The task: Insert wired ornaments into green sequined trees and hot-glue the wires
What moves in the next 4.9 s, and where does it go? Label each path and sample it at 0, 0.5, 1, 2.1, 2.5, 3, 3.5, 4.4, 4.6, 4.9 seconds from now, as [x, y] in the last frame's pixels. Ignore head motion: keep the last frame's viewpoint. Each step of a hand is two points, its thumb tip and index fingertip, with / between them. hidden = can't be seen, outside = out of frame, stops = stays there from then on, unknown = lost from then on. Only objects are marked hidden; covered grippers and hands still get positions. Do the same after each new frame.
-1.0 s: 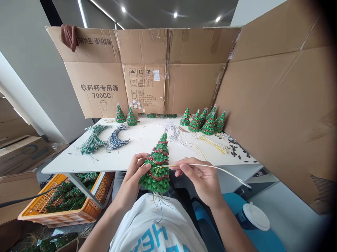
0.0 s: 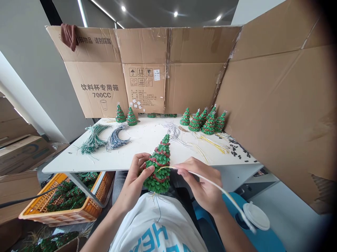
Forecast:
ornament with yellow and white wires: [212, 183] [194, 206] [187, 207] [194, 179] [194, 162] [193, 165] [196, 202] [199, 204] [199, 203] [200, 197]
right hand: [180, 170]/[173, 168] [172, 191]/[167, 189] [169, 191]/[166, 190] [176, 179]/[170, 180] [171, 171]/[172, 174] [168, 170]/[165, 171] [168, 176]/[163, 174] [168, 180]/[163, 183] [166, 183]/[161, 187] [167, 174]/[164, 177]

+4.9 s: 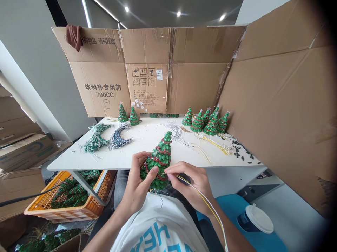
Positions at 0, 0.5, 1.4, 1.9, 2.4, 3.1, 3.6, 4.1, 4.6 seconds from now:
ornament with yellow and white wires: [203, 197] [199, 198] [189, 217] [192, 212] [199, 199] [204, 198] [199, 181] [198, 184] [190, 182]
right hand: [170, 174]/[166, 176] [170, 172]/[165, 173] [168, 179]/[163, 176] [167, 179]/[160, 180] [167, 174]/[162, 176] [169, 173]/[168, 175] [165, 173]/[169, 173] [166, 172]/[163, 172] [165, 174]/[167, 174]

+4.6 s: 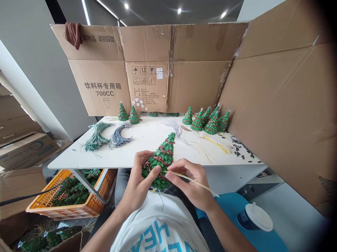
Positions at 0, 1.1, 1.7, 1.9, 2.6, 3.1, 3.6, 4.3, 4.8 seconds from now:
green sequined tree with red garland: [162, 163] [162, 165] [165, 160] [166, 160] [167, 160] [173, 155] [178, 153] [169, 160] [166, 162]
ornament with yellow and white wires: [192, 181] [185, 168] [173, 158] [178, 156] [176, 158] [162, 163] [161, 160] hidden hidden
left hand: [157, 165]/[153, 155] [157, 163]/[153, 156] [148, 165]/[148, 167] [157, 170]/[160, 173] [159, 168]/[161, 171] [153, 165]/[152, 175] [148, 166]/[147, 176] [161, 172]/[168, 168] [162, 172]/[166, 170]
right hand: [166, 173]/[168, 172] [169, 159]/[165, 150] [173, 155]/[167, 147] [176, 154]/[168, 149] [177, 153]/[168, 147] [183, 149]/[173, 144] [197, 143]/[181, 139] [181, 152]/[168, 148] [178, 155]/[165, 149]

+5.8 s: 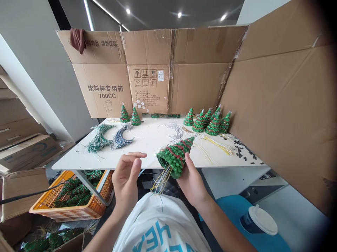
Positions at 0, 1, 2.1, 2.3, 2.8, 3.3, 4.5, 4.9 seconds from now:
green sequined tree with red garland: [175, 157] [172, 161] [166, 164] stops
left hand: [138, 160]/[140, 164] [168, 172]/[167, 177] [160, 176]/[156, 194] [159, 177]/[153, 194] [160, 177]/[159, 192] [160, 177]/[159, 193] [160, 180]/[161, 194] [160, 181]/[163, 195]
right hand: [186, 150]/[175, 144] [182, 152]/[170, 148] [177, 160]/[166, 151] [175, 161]/[166, 152] [175, 162]/[169, 153] [175, 164]/[171, 149] [174, 164]/[172, 149] [178, 166]/[173, 150]

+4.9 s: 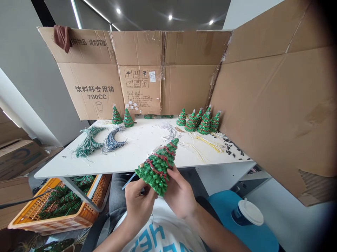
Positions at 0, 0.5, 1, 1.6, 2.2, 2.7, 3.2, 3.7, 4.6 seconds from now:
green sequined tree with red garland: [157, 167] [158, 167] [158, 166] [157, 168] [158, 167] [162, 163] [165, 161] [146, 153] [108, 144]
left hand: [150, 183]/[153, 197] [149, 184]/[153, 197] [152, 181]/[152, 194] [151, 181]/[147, 196] [153, 183]/[151, 195] [158, 172]/[151, 190] [146, 166]/[149, 187] [136, 157]/[127, 180] [98, 147]/[91, 172]
right hand: [167, 167]/[163, 151] [166, 167]/[163, 151] [167, 166]/[161, 152] [163, 169]/[162, 156] [166, 170]/[164, 154] [168, 164]/[167, 153] [170, 164]/[171, 148] [174, 148]/[160, 148] [165, 153]/[167, 150]

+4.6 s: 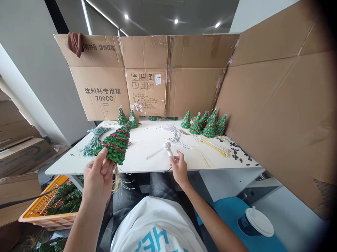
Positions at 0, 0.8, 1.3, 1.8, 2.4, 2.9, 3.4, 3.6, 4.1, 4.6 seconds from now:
green sequined tree with red garland: [117, 144] [129, 142] [135, 144] [137, 147] [136, 149] [137, 149] [137, 149] [137, 149] [129, 143] [143, 150]
white hot glue gun: [169, 149] [160, 164] [161, 164] [158, 164] [157, 164] [158, 164] [158, 164] [158, 164] [163, 154] [162, 157]
left hand: [108, 148]/[100, 171] [129, 153]/[125, 164] [130, 153]/[123, 168] [132, 153]/[124, 167] [132, 153]/[126, 166] [133, 152]/[126, 166] [132, 152]/[126, 167] [132, 152]/[125, 167] [118, 150]/[111, 171] [132, 155]/[124, 175]
right hand: [170, 156]/[172, 152] [159, 172]/[151, 168] [159, 172]/[151, 172] [156, 172]/[151, 174] [155, 171]/[152, 172] [155, 171]/[153, 172] [155, 171]/[153, 173] [155, 171]/[152, 172] [160, 163]/[161, 160] [164, 162]/[166, 156]

